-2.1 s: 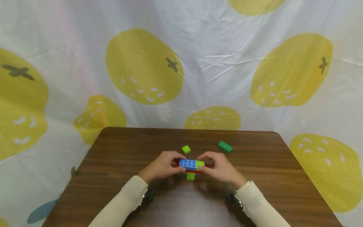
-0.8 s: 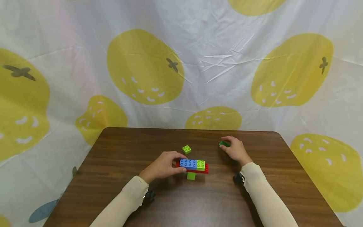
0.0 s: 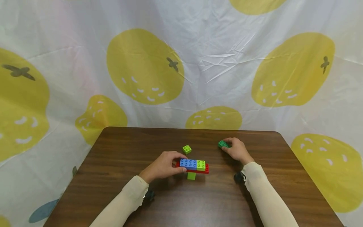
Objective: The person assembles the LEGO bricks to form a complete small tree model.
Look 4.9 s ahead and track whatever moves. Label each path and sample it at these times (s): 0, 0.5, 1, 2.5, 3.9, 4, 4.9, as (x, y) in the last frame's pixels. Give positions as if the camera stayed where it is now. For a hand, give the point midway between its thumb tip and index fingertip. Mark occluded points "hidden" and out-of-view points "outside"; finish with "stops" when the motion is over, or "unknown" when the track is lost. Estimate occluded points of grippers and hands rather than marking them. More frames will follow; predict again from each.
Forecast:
dark green rectangular LEGO brick: (224, 145) (221, 141) (214, 141) (195, 161) stops
right hand: (222, 142) (218, 139) (211, 139) (192, 159) stops

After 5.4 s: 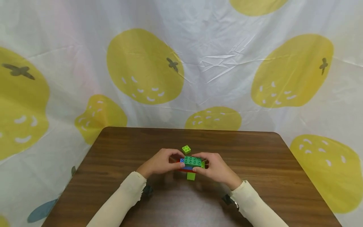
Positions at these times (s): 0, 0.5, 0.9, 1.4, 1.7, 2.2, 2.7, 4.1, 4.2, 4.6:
lime square LEGO brick: (187, 149) (187, 149) (187, 149) (186, 149) (186, 148) (185, 147) (186, 144) (193, 157) stops
left hand: (187, 159) (184, 146) (188, 147) (189, 148) (189, 148) (188, 145) (189, 143) (195, 156) stops

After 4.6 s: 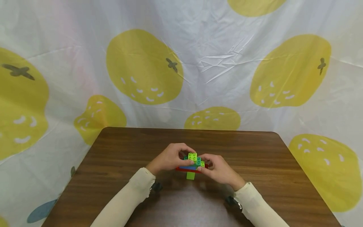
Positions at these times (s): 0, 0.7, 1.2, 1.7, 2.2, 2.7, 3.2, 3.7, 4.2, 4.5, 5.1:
LEGO tree base with red bricks and lime trunk: (191, 171) (191, 171) (191, 171) (191, 171) (191, 171) (191, 171) (191, 171) (191, 170) (192, 169) (192, 169) (191, 163)
blue rectangular LEGO brick: (188, 167) (188, 168) (188, 168) (190, 168) (188, 167) (188, 167) (188, 166) (188, 164) (187, 162) (188, 162) (187, 157)
lime square LEGO brick: (202, 164) (202, 164) (202, 164) (203, 164) (202, 165) (201, 166) (201, 166) (201, 164) (201, 162) (200, 162) (199, 157)
dark green rectangular LEGO brick: (196, 163) (195, 163) (195, 163) (194, 163) (193, 163) (193, 163) (193, 162) (193, 159) (192, 157) (191, 157) (191, 152)
lime square LEGO brick: (192, 157) (192, 158) (193, 158) (193, 157) (193, 158) (193, 157) (193, 156) (192, 153) (192, 151) (191, 151) (191, 147)
left hand: (196, 156) (196, 157) (196, 158) (196, 158) (189, 159) (185, 162) (185, 160) (185, 159) (185, 159) (185, 159) (185, 155)
right hand: (198, 162) (197, 162) (197, 163) (197, 160) (199, 160) (201, 161) (201, 161) (201, 159) (200, 159) (199, 159) (199, 155)

